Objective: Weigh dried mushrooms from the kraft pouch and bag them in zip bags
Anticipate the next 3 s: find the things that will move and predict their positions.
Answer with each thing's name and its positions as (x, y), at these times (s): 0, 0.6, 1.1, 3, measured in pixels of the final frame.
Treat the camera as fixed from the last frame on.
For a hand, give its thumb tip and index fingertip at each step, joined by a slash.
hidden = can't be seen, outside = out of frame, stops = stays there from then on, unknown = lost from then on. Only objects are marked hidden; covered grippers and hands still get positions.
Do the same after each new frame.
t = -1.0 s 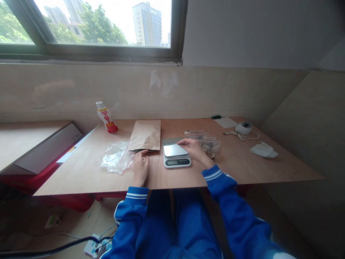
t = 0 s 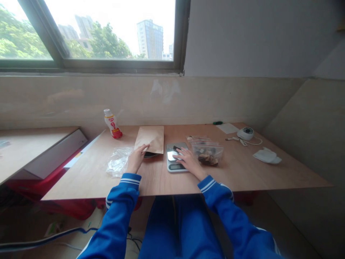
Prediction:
left hand: (145, 151)/(149, 145) (148, 144)/(148, 141) (149, 147)/(149, 143) (145, 151)/(146, 147)
right hand: (178, 160)/(173, 156) (150, 153)/(145, 152) (148, 151)/(144, 153) unknown

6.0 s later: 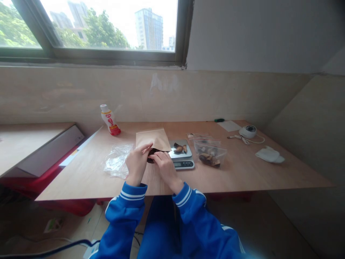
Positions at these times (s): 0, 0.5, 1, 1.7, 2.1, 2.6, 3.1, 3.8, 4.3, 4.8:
curled dried mushroom pieces: hidden hidden hidden hidden (159, 162) (182, 152) (185, 146) hidden hidden hidden
right hand: (153, 160)/(148, 159) (177, 154)/(178, 154) (175, 152)/(173, 152) unknown

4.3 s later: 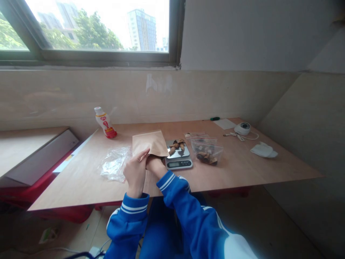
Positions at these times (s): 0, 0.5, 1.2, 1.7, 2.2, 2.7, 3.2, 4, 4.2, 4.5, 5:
orange-brown dried mushroom piece: hidden hidden (175, 145) (167, 143) stops
small dark dried mushroom piece: hidden hidden hidden hidden hidden hidden hidden hidden hidden (156, 163) (188, 148)
left hand: (146, 154)/(146, 150) (146, 154)/(146, 150) (136, 147)/(134, 143) (133, 148)/(132, 144) (139, 149)/(139, 146) (142, 158)/(143, 153) (144, 159)/(144, 154) (146, 160)/(146, 154) (145, 158)/(146, 153) (140, 156)/(141, 151) (139, 154)/(139, 150)

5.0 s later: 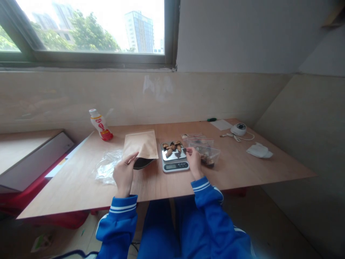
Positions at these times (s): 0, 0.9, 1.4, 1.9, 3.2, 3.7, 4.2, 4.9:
clear zip bag: hidden (111, 164) (143, 145) (155, 155) (162, 163) (162, 164) stops
left hand: (135, 157)/(135, 153) (119, 170)/(118, 165) (146, 166)/(143, 156) (159, 173)/(157, 160) (157, 166)/(155, 166) (157, 166)/(155, 165) (153, 170)/(150, 169) (155, 169)/(152, 168)
right hand: (187, 152)/(185, 150) (201, 161)/(198, 160) (176, 162)/(171, 158) (161, 166)/(160, 168) (180, 151)/(178, 151) (177, 143)/(172, 142) (168, 154)/(169, 149) (163, 153)/(160, 148)

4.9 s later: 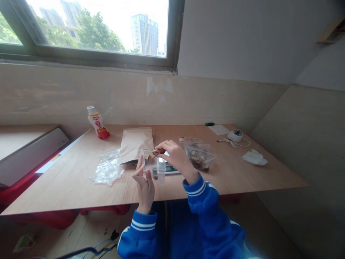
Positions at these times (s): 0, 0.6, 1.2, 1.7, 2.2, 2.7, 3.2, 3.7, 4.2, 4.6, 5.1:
clear zip bag: (154, 166) (152, 169) (150, 172) (152, 172) (151, 173) (151, 173) (150, 174) (148, 174) stops
left hand: (149, 171)/(146, 169) (146, 172)/(141, 170) (143, 172)/(140, 171) (146, 172)/(143, 172) (144, 174)/(141, 173) (143, 173)/(140, 172) (141, 174)/(138, 172) (141, 173)/(137, 170) (138, 173)/(134, 169) (138, 173)/(134, 168) (140, 177)/(134, 170)
right hand: (158, 155)/(156, 150) (155, 149)/(152, 146) (173, 151)/(168, 148) (168, 146)/(166, 140) (173, 147)/(169, 143) (172, 142)/(169, 138) (168, 148)/(166, 145) (168, 144)/(164, 141) (161, 151)/(159, 148) (162, 146)/(159, 140) (152, 178)/(157, 159)

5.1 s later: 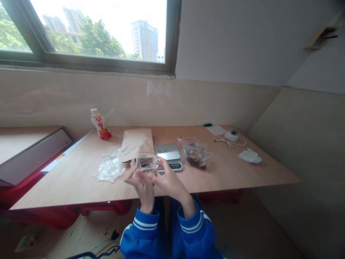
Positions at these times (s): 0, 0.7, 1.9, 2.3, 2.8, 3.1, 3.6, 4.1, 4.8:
clear zip bag: (147, 168) (170, 171) (171, 172) (170, 171) (168, 172) (168, 173) (170, 174) (166, 173) (169, 176)
left hand: (140, 172)/(135, 166) (154, 166)/(158, 165) (149, 166)/(149, 166) (148, 166)/(148, 165) (149, 167)/(149, 167) (150, 166)/(150, 168) (153, 166)/(154, 168) (151, 169)/(150, 166) (154, 171)/(153, 171)
right hand: (152, 173)/(157, 156) (184, 160)/(180, 162) (191, 160)/(188, 160) (190, 161)/(188, 160) (184, 162)/(185, 159) (186, 163)/(184, 162) (187, 163)/(186, 163) (181, 163)/(180, 160) (182, 164)/(180, 164)

